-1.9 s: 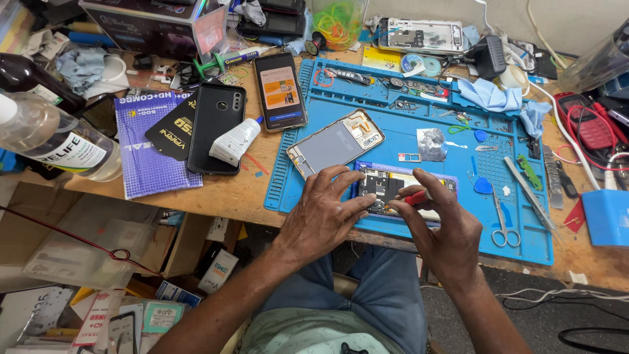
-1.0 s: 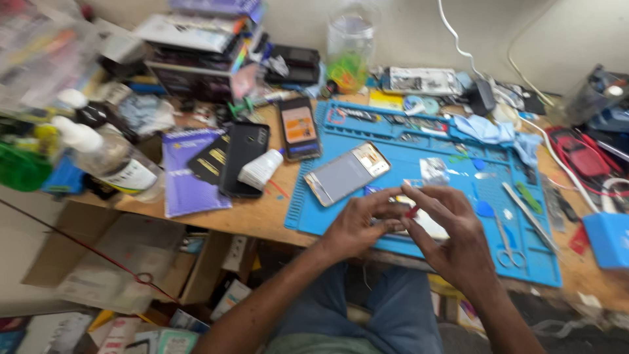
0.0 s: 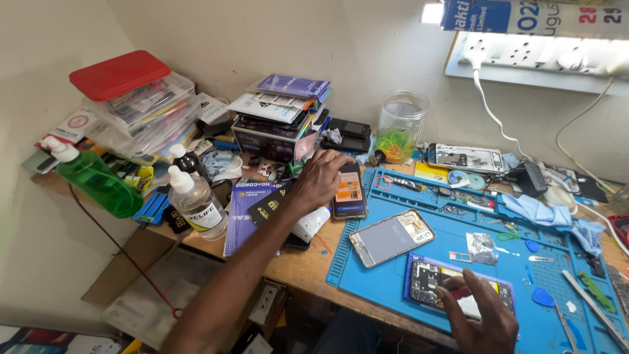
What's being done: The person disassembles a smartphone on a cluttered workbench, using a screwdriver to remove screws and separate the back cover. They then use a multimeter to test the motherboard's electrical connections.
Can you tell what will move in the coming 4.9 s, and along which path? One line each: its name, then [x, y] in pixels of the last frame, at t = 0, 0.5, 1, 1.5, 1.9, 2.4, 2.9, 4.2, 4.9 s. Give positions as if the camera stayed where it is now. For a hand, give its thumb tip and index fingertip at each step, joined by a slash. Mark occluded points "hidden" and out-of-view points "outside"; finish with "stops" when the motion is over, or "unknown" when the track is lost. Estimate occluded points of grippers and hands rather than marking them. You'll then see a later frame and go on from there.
red precision screwdriver: [460, 292] [466, 301] [466, 303] [465, 292] [453, 279] [455, 280] [454, 278] [478, 275] [444, 272]
left hand: [336, 173]/[350, 161] [349, 165]/[356, 159] [348, 166]/[357, 159] [375, 178]/[384, 170] [443, 279]/[461, 253] [444, 295]/[461, 252] [402, 266]/[403, 248] [428, 291]/[425, 281] [409, 302]/[420, 255]
right hand: [439, 295]/[468, 267] [449, 296]/[478, 275] [449, 298]/[477, 276] [454, 297]/[475, 279] [453, 289]/[457, 255] [450, 294]/[458, 257] [447, 294]/[457, 254] [464, 283]/[507, 246] [433, 284]/[455, 250]

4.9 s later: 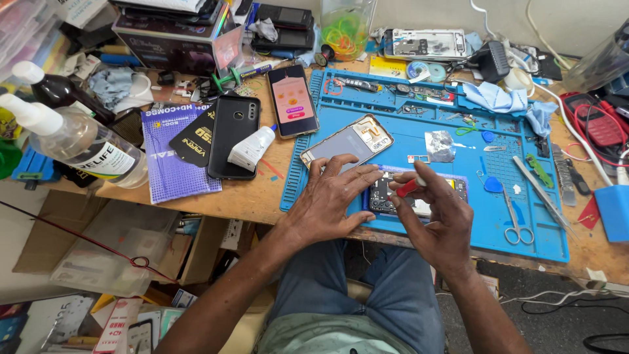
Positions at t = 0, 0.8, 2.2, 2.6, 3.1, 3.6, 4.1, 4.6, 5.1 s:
red precision screwdriver: [406, 188] [391, 191] [388, 191] [387, 188] [388, 189] [407, 181] [420, 179] [394, 183] [383, 180]
left hand: [370, 222]/[379, 172] [371, 221]/[374, 175] [385, 205]/[396, 162] [385, 204]/[388, 163] [376, 207]/[386, 163] [367, 210]/[370, 195] [355, 170]/[360, 158] [372, 220]/[375, 166] [378, 193]/[383, 154]
right hand: [395, 201]/[418, 161] [380, 206]/[391, 169] [382, 201]/[387, 169] [385, 200]/[388, 167] [384, 203]/[390, 162] [395, 197]/[419, 149] [406, 188]/[438, 145] [385, 196]/[399, 156] [381, 192]/[379, 153]

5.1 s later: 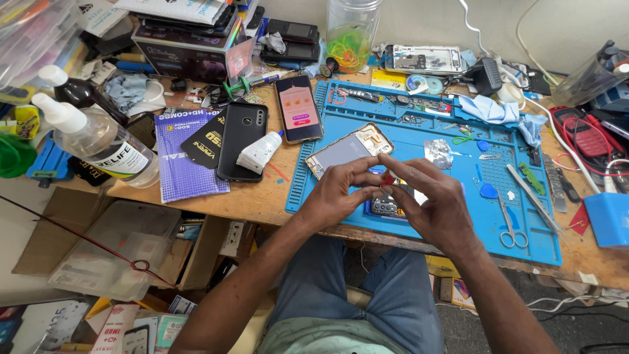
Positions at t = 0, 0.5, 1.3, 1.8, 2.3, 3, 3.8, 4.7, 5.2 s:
red precision screwdriver: [386, 179] [390, 180] [397, 187] [396, 179] [399, 179] [392, 181] [434, 175] [408, 180] [396, 185]
left hand: [381, 193]/[385, 156] [391, 202]/[390, 153] [384, 199]/[387, 168] [299, 122]/[300, 99] [295, 126]/[300, 111] [380, 198]/[383, 164] [340, 160]/[346, 160] [382, 220]/[379, 164] [384, 212]/[384, 165]
right hand: [384, 191]/[383, 153] [387, 192]/[384, 156] [392, 196]/[395, 161] [390, 192]/[394, 155] [390, 192]/[398, 156] [383, 196]/[390, 154] [421, 184]/[453, 143] [398, 193]/[410, 155] [392, 197]/[392, 159]

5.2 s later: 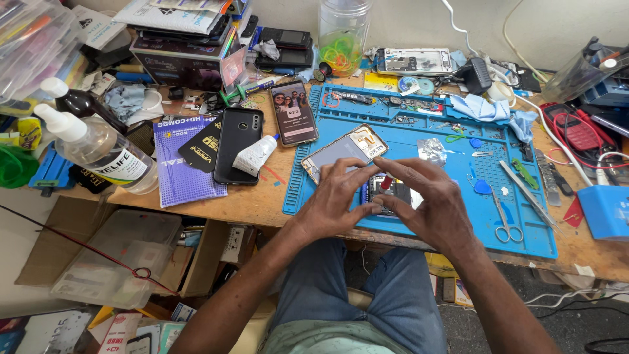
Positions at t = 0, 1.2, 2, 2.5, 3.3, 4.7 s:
red precision screwdriver: [386, 183] [402, 182] [397, 175] [385, 171] [389, 149] [392, 160]
left hand: [377, 211]/[375, 164] [254, 98]/[271, 83] [380, 194]/[389, 162] [383, 191]/[383, 156] [354, 179]/[353, 169] [375, 218]/[370, 149]
right hand: [383, 195]/[381, 157] [390, 187]/[405, 161] [394, 190]/[393, 152] [386, 182]/[384, 146] [384, 158]/[398, 121] [387, 171]/[393, 138]

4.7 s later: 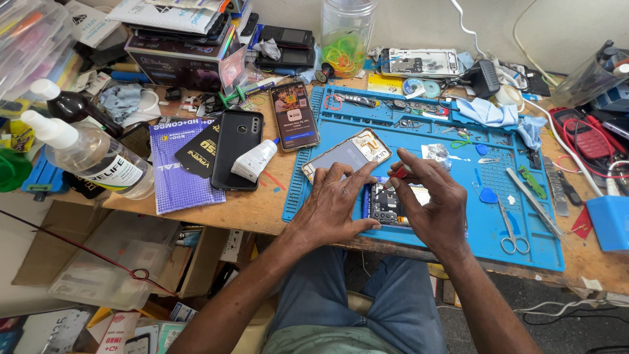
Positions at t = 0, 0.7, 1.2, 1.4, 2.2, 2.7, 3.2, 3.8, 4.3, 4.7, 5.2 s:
red precision screwdriver: [398, 173] [385, 177] [389, 168] [392, 169] [389, 170] [386, 171] [405, 149] [399, 156] [395, 157] [397, 153] [390, 155]
left hand: [379, 231]/[375, 160] [376, 228]/[376, 163] [390, 195]/[388, 143] [389, 187]/[390, 146] [385, 187]/[393, 140] [383, 190]/[386, 143] [370, 185]/[372, 168] [373, 224]/[376, 161] [376, 228]/[376, 160] [375, 212]/[379, 152] [392, 175]/[397, 126]
right hand: [392, 183]/[400, 151] [382, 186]/[375, 147] [389, 179]/[386, 142] [388, 183]/[386, 147] [386, 182]/[385, 150] [385, 186]/[381, 150] [399, 165]/[413, 123] [394, 169]/[399, 134] [387, 170]/[393, 134] [392, 164]/[390, 128] [389, 164]/[387, 126]

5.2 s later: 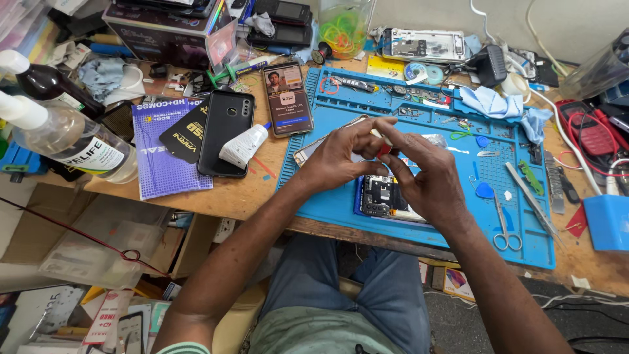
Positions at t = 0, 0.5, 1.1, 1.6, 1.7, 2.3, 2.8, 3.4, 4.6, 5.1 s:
red precision screwdriver: [383, 150] [385, 149] [386, 155] [389, 155] [387, 153] [401, 145] [410, 143] [417, 161] [406, 161] [406, 156]
left hand: [385, 170]/[393, 118] [380, 167]/[386, 125] [383, 169]/[384, 133] [347, 130]/[345, 110] [352, 135]/[350, 121] [366, 175]/[363, 167] [361, 180]/[362, 163] [357, 181]/[361, 155] [383, 184]/[400, 136] [404, 172]/[424, 129]
right hand: [383, 160]/[382, 120] [382, 165]/[384, 125] [381, 164]/[386, 130] [384, 166]/[389, 123] [382, 166]/[387, 124] [391, 160]/[415, 114] [394, 155]/[434, 109] [408, 171]/[435, 134] [401, 171]/[412, 133] [404, 164]/[413, 131]

